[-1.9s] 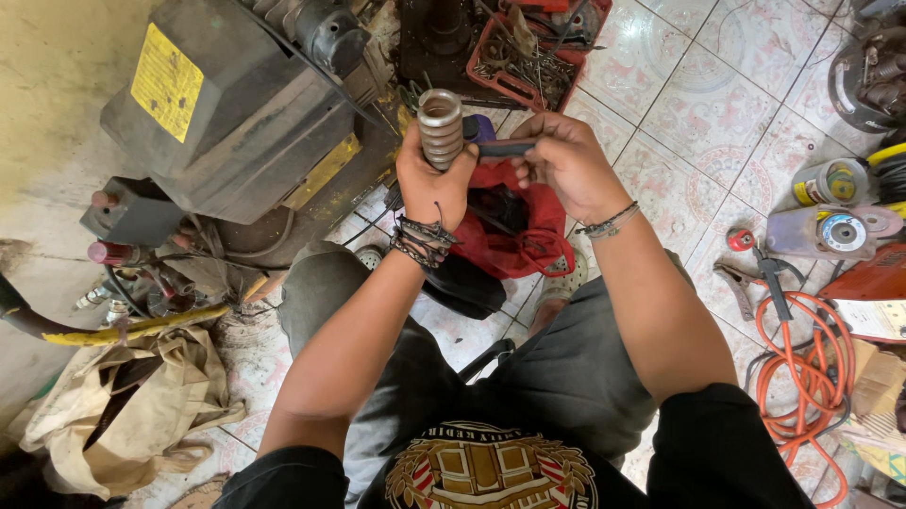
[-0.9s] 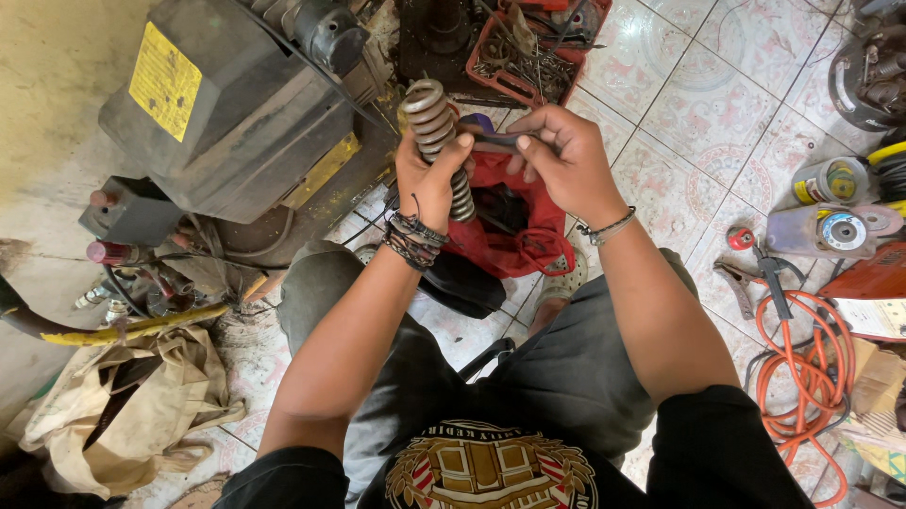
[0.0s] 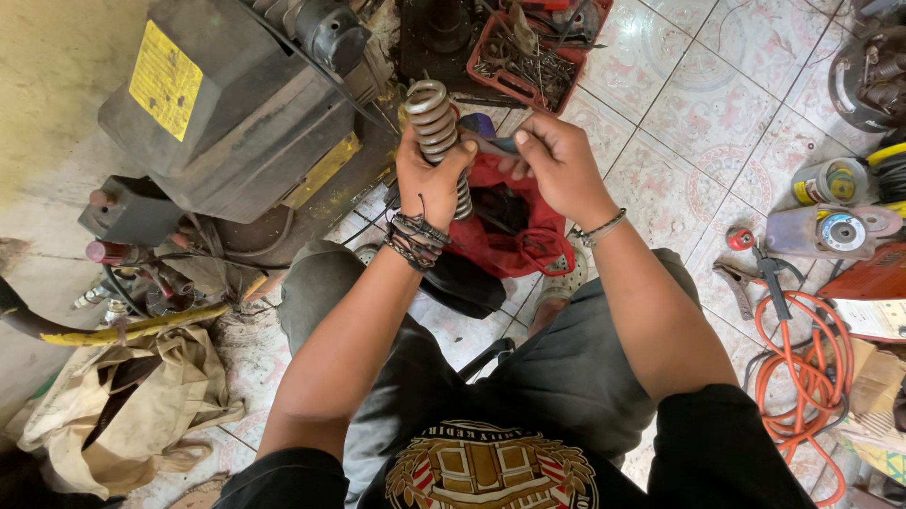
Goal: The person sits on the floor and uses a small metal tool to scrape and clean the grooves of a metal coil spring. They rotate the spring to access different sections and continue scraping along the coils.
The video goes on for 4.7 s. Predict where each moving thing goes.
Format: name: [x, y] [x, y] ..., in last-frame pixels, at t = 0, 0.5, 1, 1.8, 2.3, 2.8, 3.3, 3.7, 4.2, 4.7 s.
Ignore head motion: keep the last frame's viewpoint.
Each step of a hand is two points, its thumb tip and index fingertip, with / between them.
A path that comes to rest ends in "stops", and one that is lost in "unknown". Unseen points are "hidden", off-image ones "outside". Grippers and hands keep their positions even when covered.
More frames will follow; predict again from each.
metal coil spring: [437, 140] [446, 141] [448, 141] [452, 142] [477, 145] [469, 145] [443, 142] stops
short flat metal scraper: [495, 144] [496, 151] [495, 154] [495, 154] [515, 172] [510, 164] [499, 150] [500, 140] [499, 152] [499, 153]
left hand: [472, 137]/[450, 113] [476, 143]/[459, 121] [476, 147]/[463, 124] [485, 150]/[470, 126] [510, 169]/[497, 141] [500, 160]/[485, 136] [474, 140]/[454, 126] [472, 131]/[449, 120] stops
right hand: [517, 133]/[508, 149] [507, 142]/[497, 143] [499, 151]/[493, 151] [499, 151]/[496, 152] [512, 154]/[508, 166] [512, 153]/[509, 161] [513, 163]/[516, 146] [511, 147]/[518, 137] [504, 163]/[521, 154] [502, 162]/[501, 152]

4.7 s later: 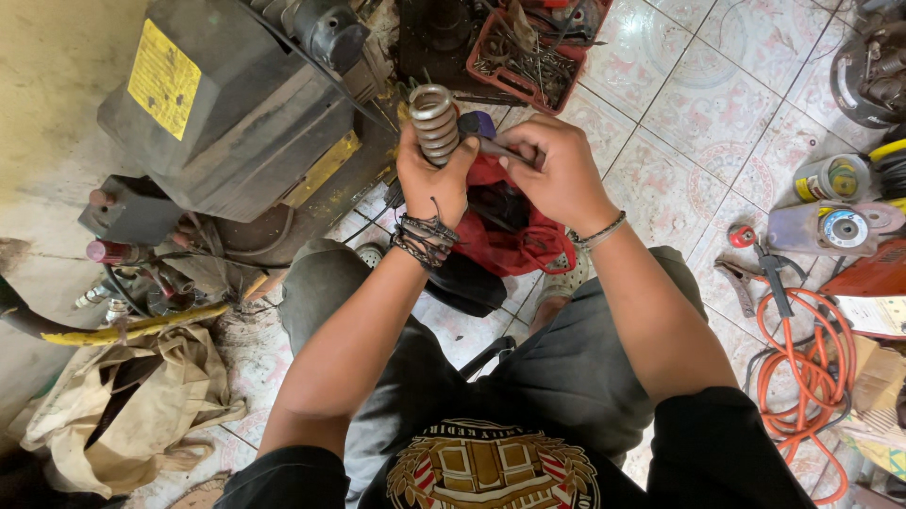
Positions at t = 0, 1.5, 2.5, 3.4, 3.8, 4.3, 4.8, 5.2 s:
metal coil spring: [437, 134] [452, 150] [457, 146] [455, 136] [452, 140] [470, 154] [473, 154] [475, 148]
short flat metal scraper: [498, 150] [516, 155] [515, 150] [506, 147] [510, 157] [512, 134] [506, 137] [503, 136]
left hand: [470, 133]/[448, 118] [482, 140]/[469, 126] [485, 145]/[467, 127] [486, 141]/[468, 122] [483, 148]/[469, 124] [500, 163]/[490, 152] [503, 166]/[492, 154] [495, 157]/[485, 144]
right hand: [501, 159]/[500, 149] [507, 160]/[505, 151] [514, 156]/[511, 153] [500, 151]/[502, 148] [491, 164]/[494, 153] [520, 130]/[521, 128] [512, 129]/[516, 131] [509, 130]/[505, 134]

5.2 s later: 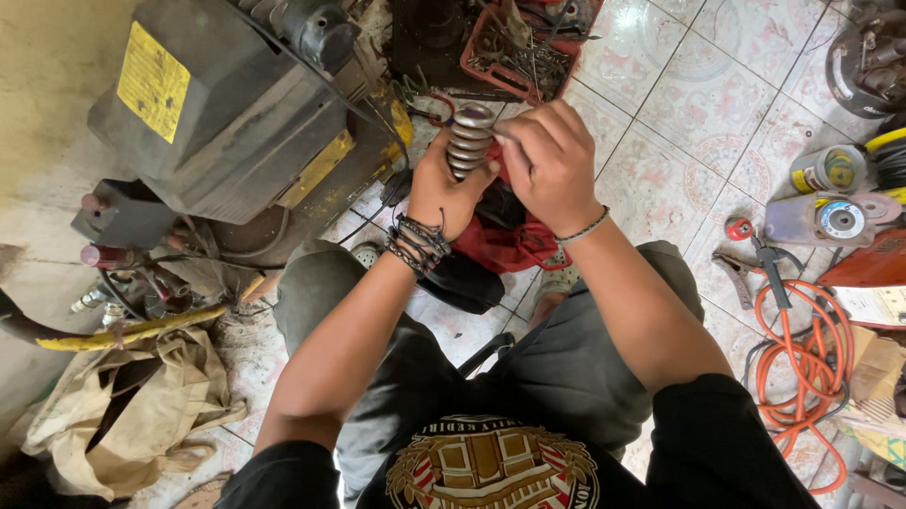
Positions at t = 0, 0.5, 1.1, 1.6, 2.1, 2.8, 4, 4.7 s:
metal coil spring: [469, 146] [473, 146] [480, 170] [484, 199] [486, 198] [491, 167] [480, 150] [486, 150]
short flat metal scraper: [495, 133] [475, 135] [502, 134] [508, 128] [527, 137] [531, 136] [511, 137] [517, 137]
left hand: [488, 154]/[478, 141] [495, 158]/[480, 149] [497, 162]/[495, 150] [478, 163]/[524, 181] [467, 162]/[522, 181] [484, 163]/[504, 152] [509, 161]/[479, 142] [511, 164]/[488, 142]
right hand: [502, 126]/[498, 131] [486, 134]/[481, 136] [507, 135]/[509, 136] [540, 139]/[512, 124] [531, 138]/[535, 139] [535, 133]/[520, 127] [514, 133]/[512, 137] [520, 138]/[511, 133]

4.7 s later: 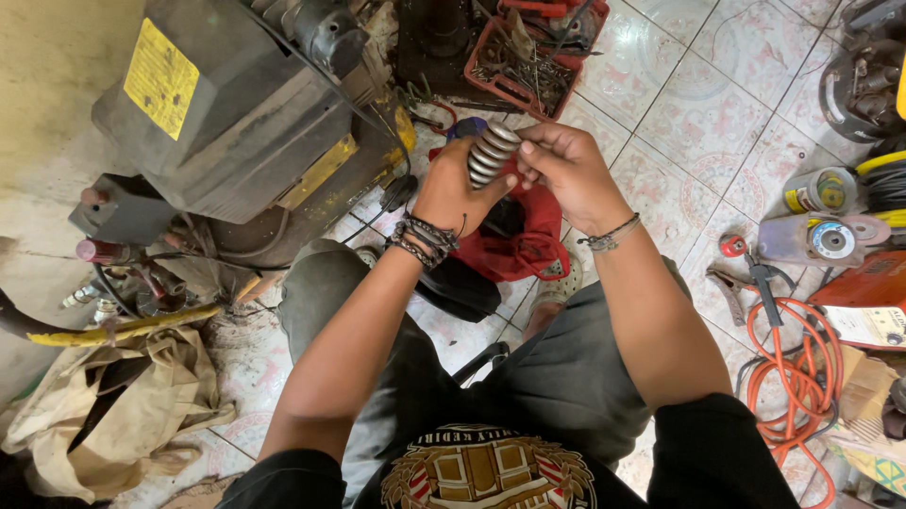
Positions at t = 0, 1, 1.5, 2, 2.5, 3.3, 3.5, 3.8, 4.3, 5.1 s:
metal coil spring: [488, 157] [481, 150] [469, 145] [468, 144] [475, 147] [467, 121] [471, 127] [474, 153] [443, 132] [474, 152]
short flat metal scraper: [520, 146] [517, 148] [493, 143] hidden hidden [465, 130] [555, 88] [562, 93] [523, 149] hidden
red cloth bag: [515, 233] [515, 233] [515, 233] [515, 233] [515, 233] [515, 233] [515, 233] [515, 233] [515, 233] [512, 187]
left hand: [513, 172]/[490, 149] [507, 167]/[475, 143] [489, 156]/[465, 135] [479, 163]/[464, 136] [482, 169]/[451, 129] [477, 137]/[457, 117] [491, 150]/[481, 129] [502, 170]/[500, 135] [459, 166]/[449, 147] [500, 165]/[496, 126]
right hand: [522, 146]/[513, 141] [504, 149]/[505, 143] [496, 143]/[496, 143] [497, 139]/[494, 138] [497, 147]/[500, 155] [481, 142]/[477, 145] [567, 109]/[552, 107] [578, 112]/[564, 107] [509, 148]/[538, 162] [488, 236]/[488, 233]

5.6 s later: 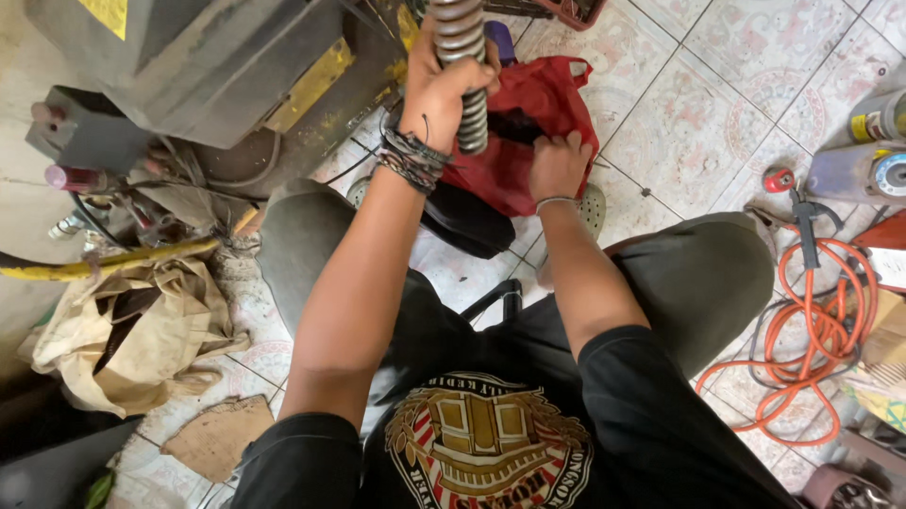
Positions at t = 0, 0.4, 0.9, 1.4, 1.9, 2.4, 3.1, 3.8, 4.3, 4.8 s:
metal coil spring: [463, 64] [445, 60] [484, 88] [486, 74] [493, 83] [493, 79] [494, 86] [489, 81] [501, 86] [507, 89]
long thin saw blade: hidden hidden [626, 21] [550, 73] [541, 86] [551, 80] [526, 86] [540, 79] [518, 80] [514, 80]
red cloth bag: [517, 139] [539, 168] stops
left hand: [490, 68]/[486, 17] [472, 65]/[468, 11] [519, 105]/[519, 11] [519, 94]/[490, 111] [524, 104]/[522, 92] [525, 100]/[512, 92] [527, 106]/[511, 100] [517, 95]/[504, 82] [526, 105]/[512, 91] [538, 104]/[518, 81]
right hand: [546, 153]/[540, 152] [595, 121]/[585, 113] [705, 50]/[690, 55] [591, 80]/[581, 85] [573, 85]/[557, 87] [583, 78]/[577, 89] [555, 87]/[548, 88] [568, 79]/[561, 85] [549, 87]/[541, 96] [547, 86]/[540, 96]

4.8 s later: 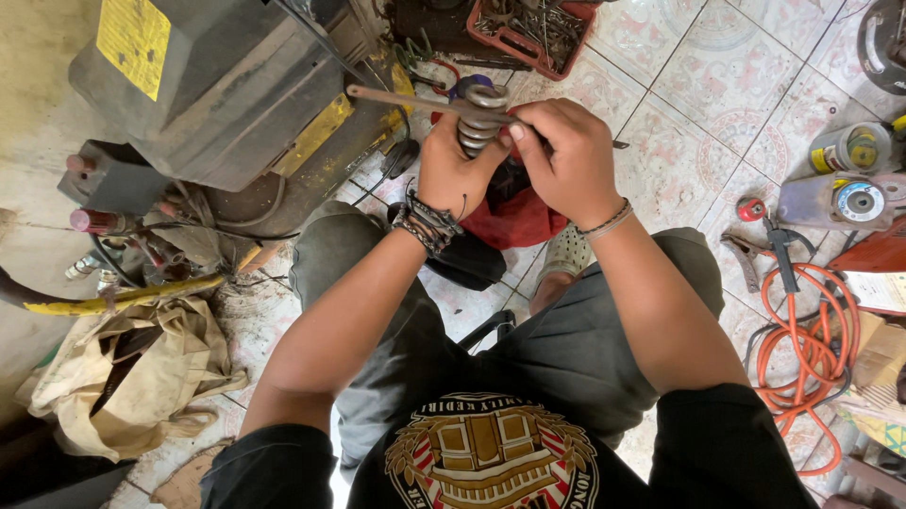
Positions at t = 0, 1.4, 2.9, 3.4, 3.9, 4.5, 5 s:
metal coil spring: [480, 122] [473, 123] [468, 112] [480, 115] [478, 143] [468, 135] [484, 138]
long thin saw blade: [484, 115] [533, 118] [490, 121] [502, 111] [502, 113] [512, 112] [497, 112]
left hand: [509, 134]/[490, 114] [497, 144]/[493, 136] [494, 121]/[483, 120] [505, 132]/[484, 113] [511, 135]/[489, 88] [498, 129]/[487, 113] [504, 141]/[504, 104]
right hand: [514, 120]/[508, 128] [553, 117]/[552, 122] [513, 124]/[512, 128] [530, 111]/[524, 123] [528, 112]/[524, 122] [534, 110]/[534, 121] [530, 114]/[524, 126]

